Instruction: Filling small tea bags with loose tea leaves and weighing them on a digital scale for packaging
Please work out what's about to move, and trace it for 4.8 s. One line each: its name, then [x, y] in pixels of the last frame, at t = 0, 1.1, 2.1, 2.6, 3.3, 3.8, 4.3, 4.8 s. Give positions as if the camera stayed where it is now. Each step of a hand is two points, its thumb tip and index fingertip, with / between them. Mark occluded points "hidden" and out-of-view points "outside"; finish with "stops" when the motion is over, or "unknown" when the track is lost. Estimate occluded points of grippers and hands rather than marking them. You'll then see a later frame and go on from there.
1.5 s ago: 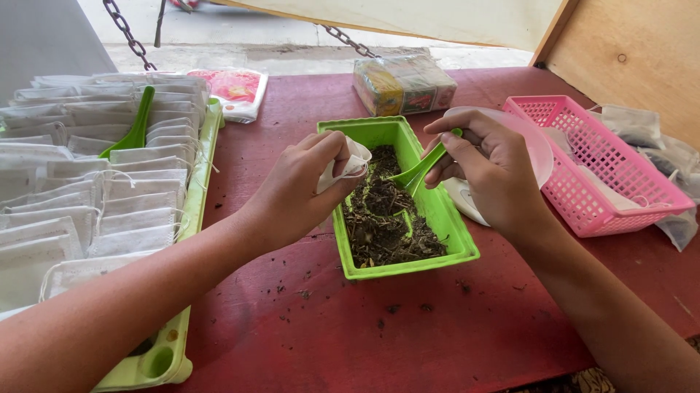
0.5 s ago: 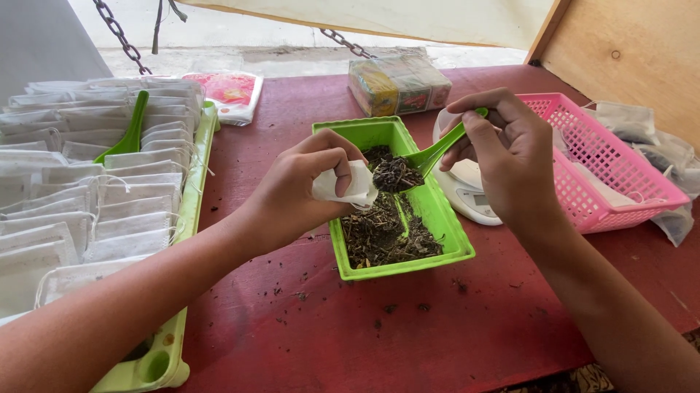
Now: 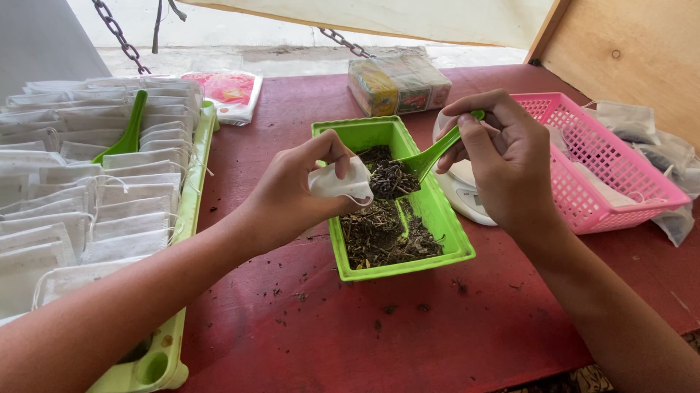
green plastic spoon: [424, 160] [423, 157] [422, 159] [414, 161] [402, 169] [394, 182] [386, 171] [374, 161]
white drawstring tea bag: [342, 181] [329, 168] [331, 179] [333, 182] [331, 187] [337, 194] [342, 193] [334, 188]
left hand: [357, 206]/[338, 180] [359, 180]/[329, 172] [365, 191]/[336, 179] [367, 200]/[344, 177] [373, 209]/[360, 163] [378, 215]/[376, 163] [396, 217]/[390, 153] [368, 187]/[376, 122]
right hand: [461, 118]/[448, 116] [460, 119]/[445, 120] [459, 119]/[445, 123] [450, 123]/[438, 128] [436, 128]/[429, 132] [425, 143]/[421, 139] [396, 184]/[413, 162] [398, 168]/[430, 177]

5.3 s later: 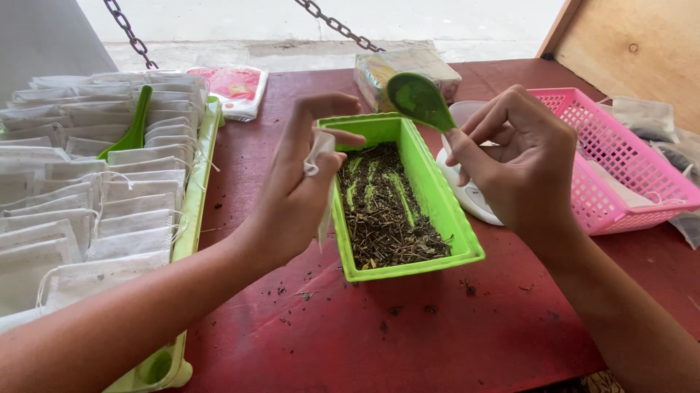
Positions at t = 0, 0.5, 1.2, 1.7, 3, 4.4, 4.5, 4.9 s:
green plastic spoon: [431, 111] [392, 203] stops
white drawstring tea bag: [322, 175] [337, 213] [370, 196] [394, 131] [398, 140] [389, 136] [390, 139] [405, 126]
left hand: [332, 158]/[352, 111] [335, 189]/[390, 121] [371, 197]/[384, 90] [374, 180]/[378, 162] [380, 190]/[371, 180] [378, 181]/[372, 164] [381, 190]/[377, 171] [368, 172]/[365, 166]
right hand: [447, 135]/[472, 153] [406, 197]/[406, 186] [388, 216]/[386, 193] [407, 176]/[406, 145] [414, 163]/[430, 162] [406, 168]/[422, 168] [405, 171]/[413, 176] [419, 165]/[421, 164]

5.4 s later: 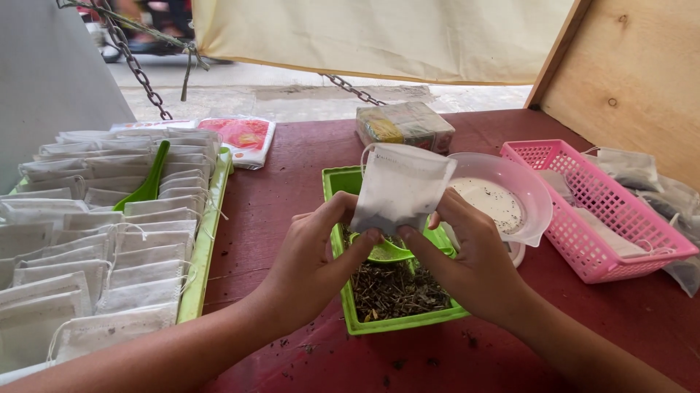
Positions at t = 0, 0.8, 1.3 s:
white drawstring tea bag: [400, 191] [393, 205] [401, 207]
right hand: [406, 231]/[407, 217] [395, 240]/[393, 198] [400, 232]/[391, 218]

